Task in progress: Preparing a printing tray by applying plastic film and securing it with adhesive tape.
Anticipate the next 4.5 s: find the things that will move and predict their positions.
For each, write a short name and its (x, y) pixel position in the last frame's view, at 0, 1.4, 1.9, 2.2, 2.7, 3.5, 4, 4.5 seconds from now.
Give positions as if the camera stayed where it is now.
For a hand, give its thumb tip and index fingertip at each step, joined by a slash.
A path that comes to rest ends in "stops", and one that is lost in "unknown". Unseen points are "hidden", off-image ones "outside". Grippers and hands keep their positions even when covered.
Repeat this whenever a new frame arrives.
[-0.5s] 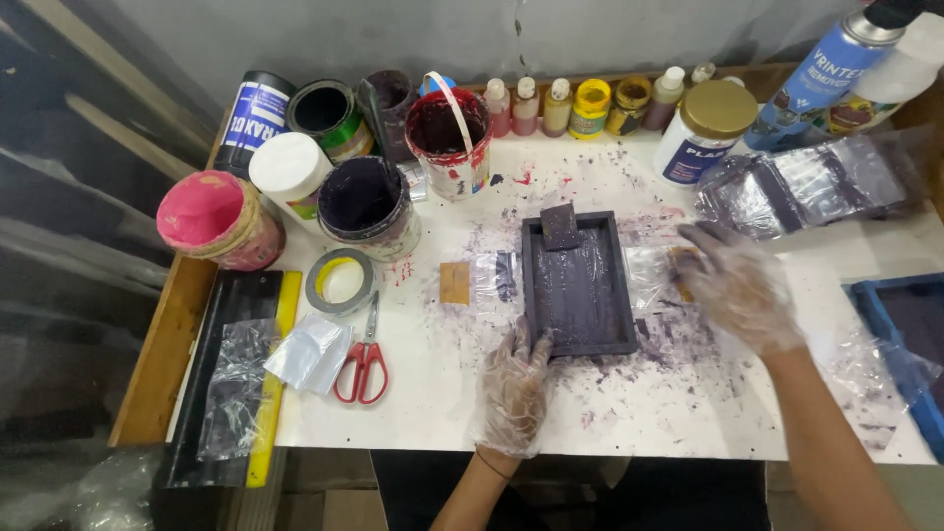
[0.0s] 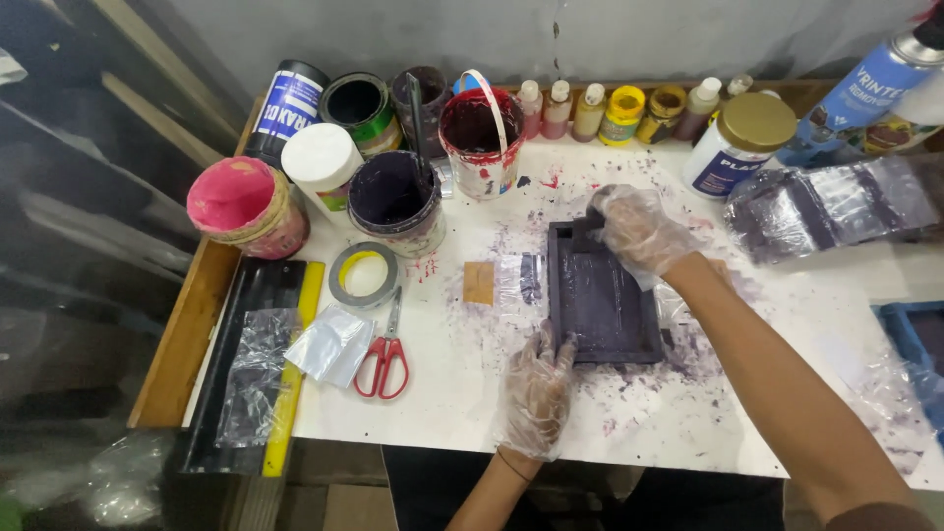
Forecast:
dark screen-printing frame: (603, 295) (602, 294) (603, 292) (601, 292) (598, 292) (518, 309) (628, 299) (668, 289)
small dark squeegee: (588, 233) (600, 265) (595, 225) stops
left hand: (564, 368)/(571, 333) (563, 370)/(572, 336) (579, 374)/(571, 332) (588, 367)/(572, 332) (559, 365)/(562, 328) (502, 381)/(498, 366) (569, 362)/(612, 352) (645, 339)/(612, 325)
right hand: (600, 227)/(591, 210) (613, 259)/(603, 247) (608, 212)/(601, 198) (661, 255)/(652, 242) (681, 313)/(682, 266) (689, 318)/(690, 268) (719, 332)/(742, 265) (737, 325)/(737, 274)

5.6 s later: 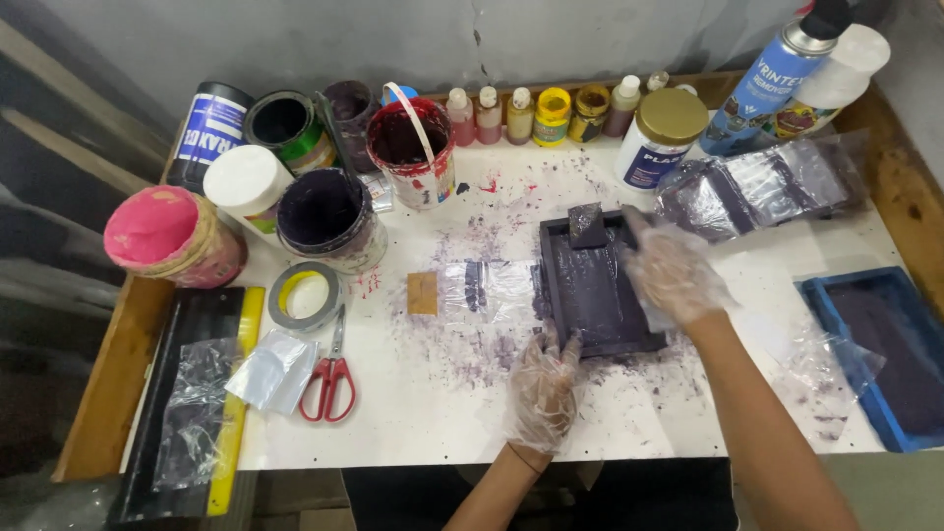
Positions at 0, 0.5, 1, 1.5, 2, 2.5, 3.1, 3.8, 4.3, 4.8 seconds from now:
dark screen-printing frame: (600, 286) (603, 286) (599, 286) (598, 278) (602, 283) (597, 283) (594, 280) (595, 282) (648, 283) (577, 230)
small dark squeegee: (587, 226) (587, 219) (595, 259) (600, 341) (581, 220) stops
clear ink-striped plastic film strip: (506, 286) (506, 286) (506, 286) (506, 286) (506, 286) (506, 286) (494, 285) (500, 286) (505, 295) (471, 326)
left hand: (594, 358)/(577, 332) (582, 375)/(583, 327) (583, 370)/(576, 323) (583, 358)/(568, 341) (575, 360)/(578, 318) (490, 319)/(487, 293) (456, 276)/(455, 266) (462, 279)/(442, 257) (395, 289)/(416, 275) (404, 337)/(387, 308)
right hand: (624, 249)/(622, 207) (608, 209)/(590, 196) (594, 264)/(614, 277) (611, 329)/(606, 324) (590, 211)/(577, 196) (632, 269)/(638, 244) (623, 288)/(639, 264) (622, 289)/(636, 265) (693, 280)/(695, 263) (621, 197)/(603, 175)

